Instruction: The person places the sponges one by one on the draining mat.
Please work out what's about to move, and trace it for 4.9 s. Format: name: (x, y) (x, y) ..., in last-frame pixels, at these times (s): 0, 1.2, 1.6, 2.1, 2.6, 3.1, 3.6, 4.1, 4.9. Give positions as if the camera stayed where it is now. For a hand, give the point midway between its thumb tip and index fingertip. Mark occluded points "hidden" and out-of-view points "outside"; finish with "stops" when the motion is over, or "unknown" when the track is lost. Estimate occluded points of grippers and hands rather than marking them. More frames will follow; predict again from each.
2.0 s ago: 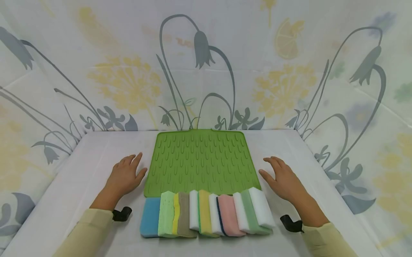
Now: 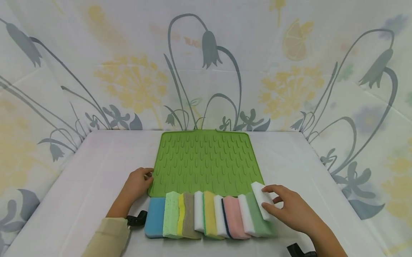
white sponge: (263, 201) (238, 172) (228, 166) (216, 156) (206, 150) (200, 144) (194, 142) (186, 142) (177, 142)
right hand: (262, 196) (238, 170) (227, 164) (215, 155) (206, 149) (200, 142) (192, 139) (186, 138) (178, 138)

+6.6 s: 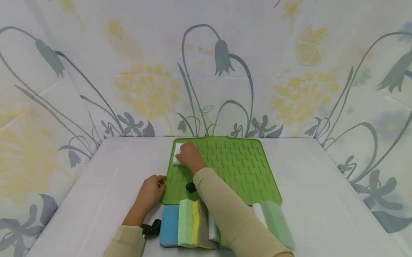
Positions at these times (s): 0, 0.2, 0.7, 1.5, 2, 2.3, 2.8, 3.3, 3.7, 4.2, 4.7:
right hand: (182, 153) (181, 153) (182, 146) (187, 149) (194, 154) (201, 159) (216, 171) (233, 182) (246, 192) (263, 202) (274, 211)

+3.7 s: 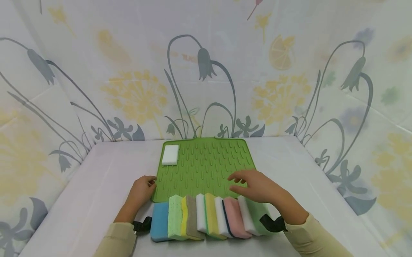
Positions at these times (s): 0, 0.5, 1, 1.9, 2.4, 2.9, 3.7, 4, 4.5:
pale green sponge: (260, 216) (260, 216) (260, 216) (259, 210) (259, 209) (258, 204) (247, 191) (239, 186) (227, 178)
right hand: (230, 184) (245, 193) (255, 200) (252, 205) (253, 204) (254, 198) (243, 187) (236, 182) (224, 173)

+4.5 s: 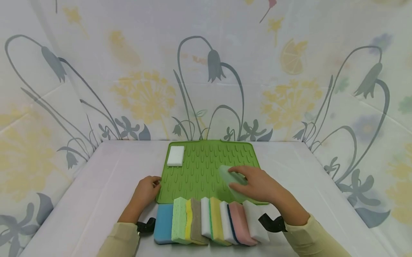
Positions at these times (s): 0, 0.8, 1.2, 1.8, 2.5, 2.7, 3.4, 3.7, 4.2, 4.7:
pale green sponge: (233, 182) (215, 168) (205, 165) (193, 169) (183, 174) (182, 175) (178, 176) (177, 178) (174, 179) (171, 178)
right hand: (231, 177) (211, 165) (200, 162) (189, 164) (178, 169) (176, 169) (173, 171) (171, 174) (173, 178) (178, 182)

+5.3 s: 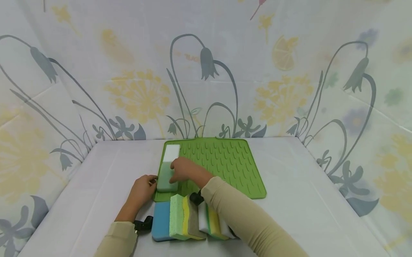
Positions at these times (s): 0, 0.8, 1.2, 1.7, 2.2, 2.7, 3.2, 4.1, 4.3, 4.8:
right hand: (172, 174) (183, 174) (192, 178) (205, 182) (221, 187) (234, 193) (247, 200) (246, 211) (247, 211) (248, 208)

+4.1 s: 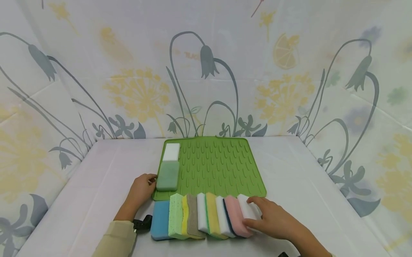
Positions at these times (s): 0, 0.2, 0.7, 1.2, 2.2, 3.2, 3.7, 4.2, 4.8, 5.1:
white sponge: (250, 211) (250, 211) (252, 209) (250, 206) (239, 188) (220, 171) (212, 162) (205, 154) (196, 148) (194, 147)
right hand: (246, 211) (246, 211) (248, 208) (246, 204) (236, 187) (219, 171) (211, 162) (205, 155) (196, 148) (194, 147)

